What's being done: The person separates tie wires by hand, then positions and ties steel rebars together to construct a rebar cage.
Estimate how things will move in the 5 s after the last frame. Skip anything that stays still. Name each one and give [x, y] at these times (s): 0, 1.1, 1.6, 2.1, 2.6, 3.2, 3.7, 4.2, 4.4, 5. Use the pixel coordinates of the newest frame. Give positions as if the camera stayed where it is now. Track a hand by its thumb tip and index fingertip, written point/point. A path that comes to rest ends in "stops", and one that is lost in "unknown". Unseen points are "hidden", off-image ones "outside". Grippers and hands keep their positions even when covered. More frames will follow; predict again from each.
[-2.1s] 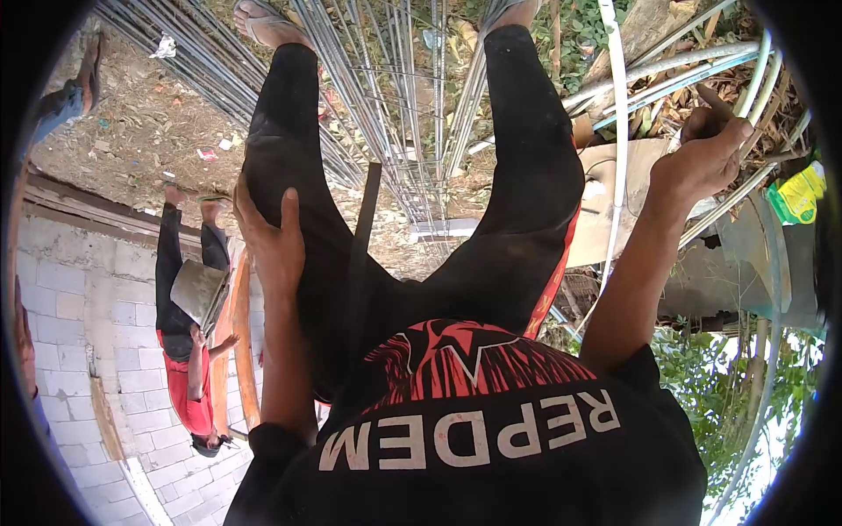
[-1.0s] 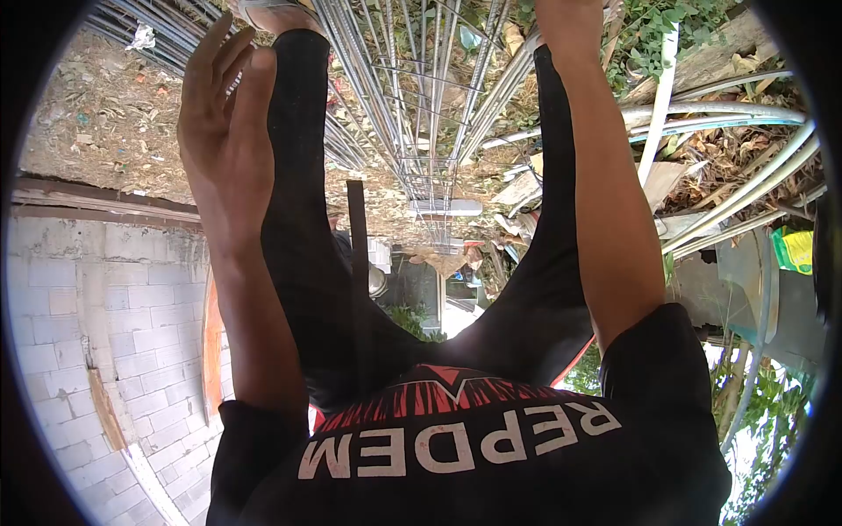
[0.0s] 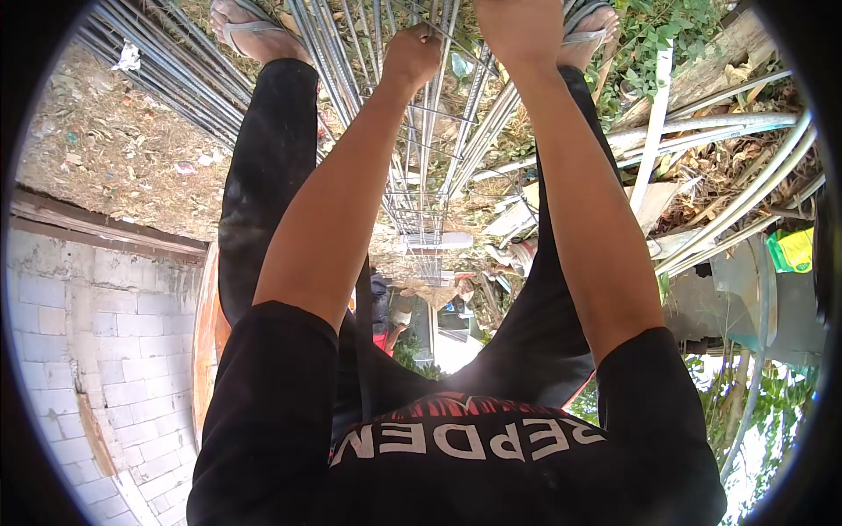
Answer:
long steel rebar cage: [432, 105] [427, 112] [442, 1] outside outside outside outside outside stops
left hand: [440, 36]/[431, 31] [437, 32]/[428, 36] [420, 27]/[411, 34] [406, 15]/[389, 12] [407, 36]/[371, 22] [414, 42]/[410, 40] [420, 34]/[417, 58] stops
right hand: outside outside/[472, 6] outside outside outside/[514, 8] outside/[514, 10] [532, 8]/[526, 16] [535, 12]/[527, 18] stops

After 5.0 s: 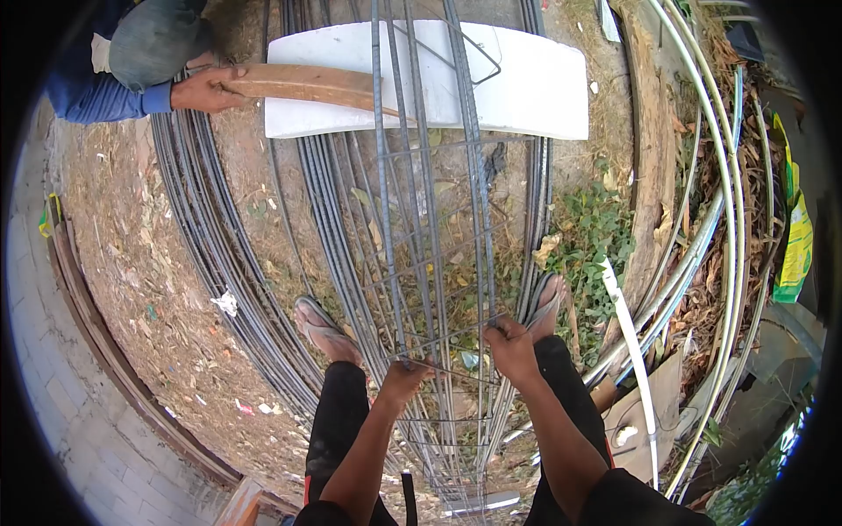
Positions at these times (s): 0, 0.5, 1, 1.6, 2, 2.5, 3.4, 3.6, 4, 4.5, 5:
long steel rebar cage: [435, 243] [435, 232] [445, 392] [448, 406] [440, 384] [439, 338] [440, 331] [445, 360] [444, 409] [445, 405] [433, 255]
left hand: [431, 359]/[432, 373] [433, 355]/[433, 372] [430, 352]/[432, 358] [424, 354]/[422, 354] [429, 352]/[434, 347] [435, 356]/[437, 338] [438, 354]/[439, 334] [435, 357]/[436, 337] [423, 378]/[430, 371] [425, 376]/[432, 370] [426, 371]/[431, 371]
right hand: [487, 329]/[488, 336] [488, 326]/[488, 326] [483, 325]/[486, 334] [480, 328]/[482, 338] [479, 329]/[483, 337] [474, 322]/[476, 326] [469, 316]/[472, 323] [469, 316]/[473, 320] [478, 321]/[484, 332] [481, 342]/[487, 348] [480, 323]/[480, 330]

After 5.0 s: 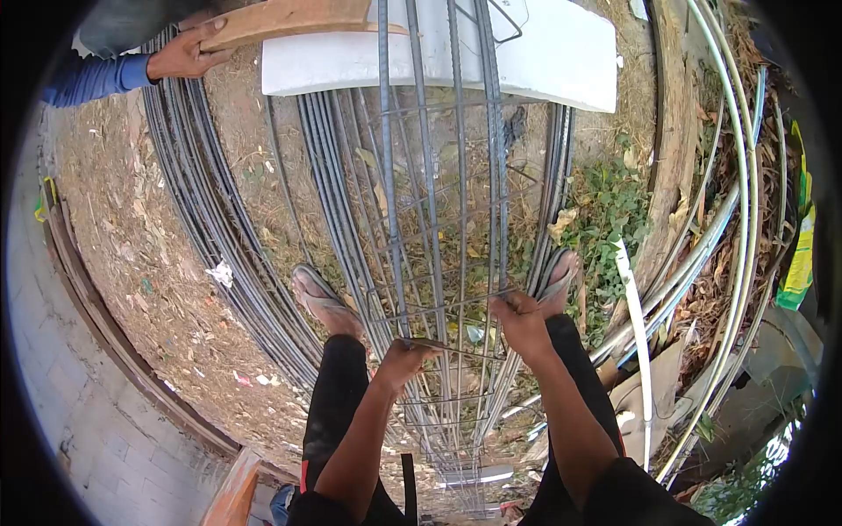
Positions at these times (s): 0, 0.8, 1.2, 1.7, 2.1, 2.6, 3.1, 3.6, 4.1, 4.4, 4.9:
long steel rebar cage: [445, 224] [442, 208] [445, 213] [447, 213] [443, 216] [450, 219] [446, 219] [447, 216] [437, 215] [438, 209] [420, 234]
left hand: [433, 349]/[438, 349] [434, 352]/[435, 349] [434, 352]/[436, 349] [429, 350]/[434, 347] [423, 346]/[429, 344] [428, 350]/[434, 346] [418, 323]/[425, 345] [425, 323]/[423, 356] [403, 308]/[420, 332] [404, 307]/[418, 327] [376, 466]/[353, 442]
right hand: [493, 300]/[493, 308] [491, 302]/[491, 308] [495, 300]/[494, 306] [498, 299]/[496, 306] [495, 299]/[492, 305] [501, 300]/[500, 305] [497, 301]/[497, 306] [500, 301]/[498, 306] [494, 295]/[493, 303] [496, 294]/[495, 301] [652, 410]/[630, 410]

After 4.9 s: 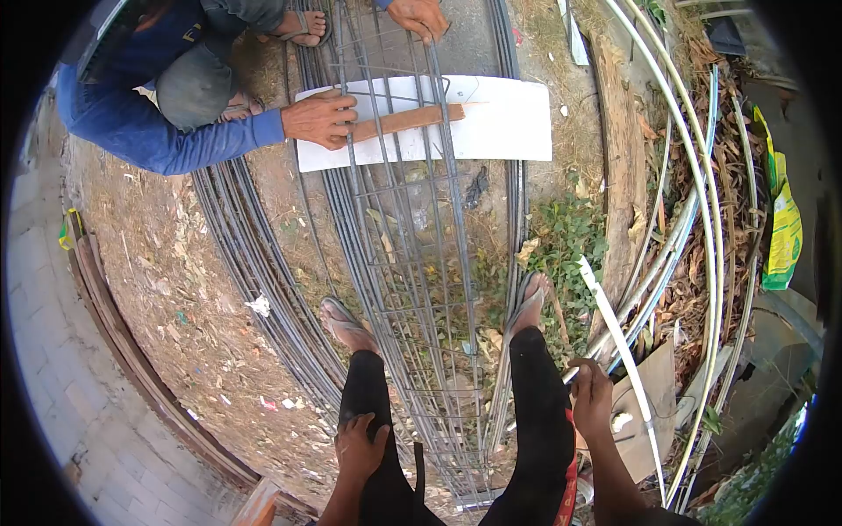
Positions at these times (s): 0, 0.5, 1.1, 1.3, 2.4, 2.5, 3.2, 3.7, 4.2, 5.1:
left hand: [386, 429]/[370, 413] [372, 438]/[361, 431] [376, 440]/[366, 436] [378, 440]/[367, 436] [375, 437]/[364, 436] [375, 437]/[364, 438] [385, 436]/[371, 435] [391, 431]/[374, 428] outside unknown
right hand: [580, 369]/[568, 374] [540, 424]/[542, 428] [531, 424]/[536, 430] [532, 422]/[537, 429] [529, 415]/[537, 423] [528, 414]/[537, 422] [544, 406]/[547, 413] [566, 403]/[566, 409] outside unknown

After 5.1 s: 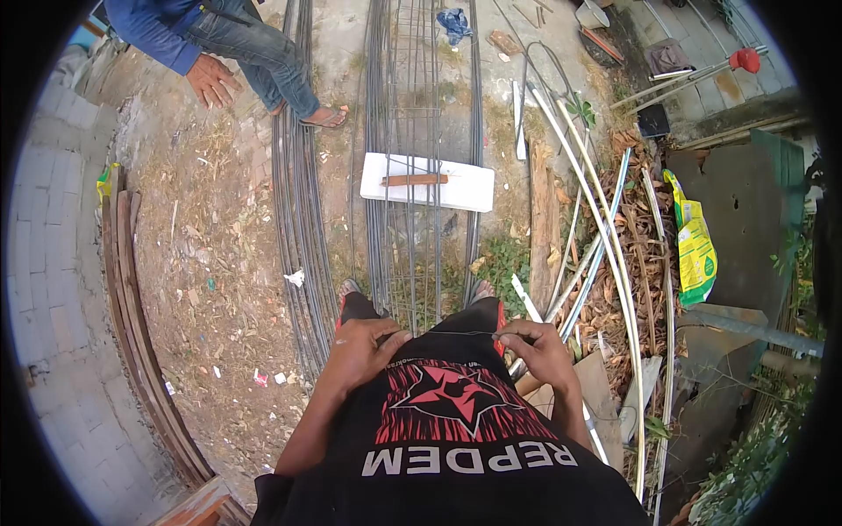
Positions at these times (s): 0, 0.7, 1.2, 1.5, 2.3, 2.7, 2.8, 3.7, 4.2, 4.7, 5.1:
thin tie wire: [454, 333] [410, 343] [420, 316] [490, 248] hidden hidden hidden hidden hidden hidden outside
left hand: [408, 341]/[398, 340] [354, 334]/[339, 337] [365, 289]/[341, 290] [441, 237]/[419, 246] [300, 95]/[296, 110] [283, 49]/[277, 63] [291, 35]/[284, 47] outside outside outside outside
right hand: [502, 340]/[496, 337] [472, 353]/[468, 351] [480, 344]/[474, 339] [542, 262]/[534, 264] [507, 133]/[504, 137] [494, 171]/[492, 183] [485, 125]/[483, 137] outside outside outside outside

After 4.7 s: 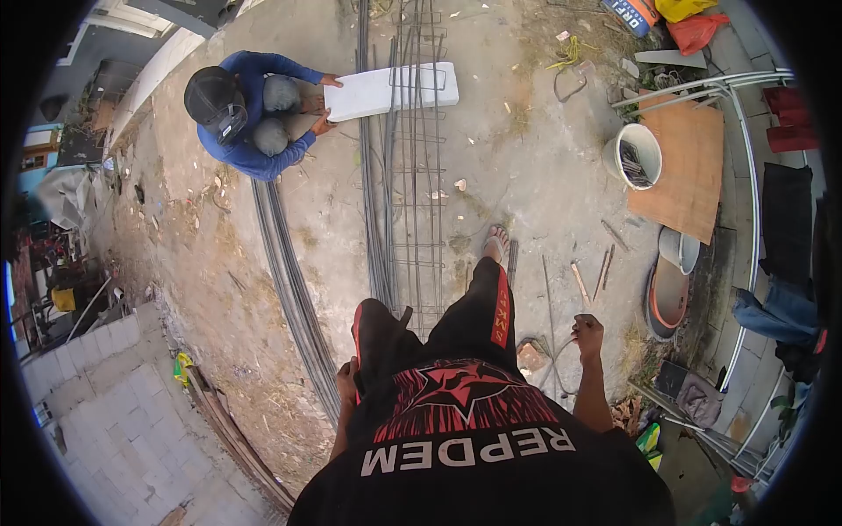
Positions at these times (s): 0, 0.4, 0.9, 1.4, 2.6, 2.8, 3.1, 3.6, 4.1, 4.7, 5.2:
long steel rebar cage: [418, 210] [418, 210] [418, 210] [418, 210] [418, 210] [408, 209] [409, 235] [407, 240] [410, 217] [404, 214] [404, 192]
thin tie wire: hidden [600, 209] [557, 138] [500, 67] [427, 142] [428, 143] hidden hidden hidden hidden hidden
left hand: [353, 357]/[357, 361] [336, 330]/[342, 334] [250, 236]/[256, 244] [314, 165]/[316, 175] [374, 147]/[369, 151] [376, 146]/[372, 152] [379, 149]/[377, 153] [380, 150]/[378, 155] [382, 149]/[377, 157] [382, 147]/[386, 156] [377, 147]/[378, 156]
right hand: [577, 318]/[575, 319] [593, 235]/[591, 237] [415, 226]/[412, 233] [507, 102]/[492, 107] [420, 153]/[422, 155] [419, 153]/[421, 155] [417, 158]/[421, 163] [420, 162]/[425, 162] [420, 159]/[423, 163] [416, 152]/[419, 160] [414, 153]/[416, 162]

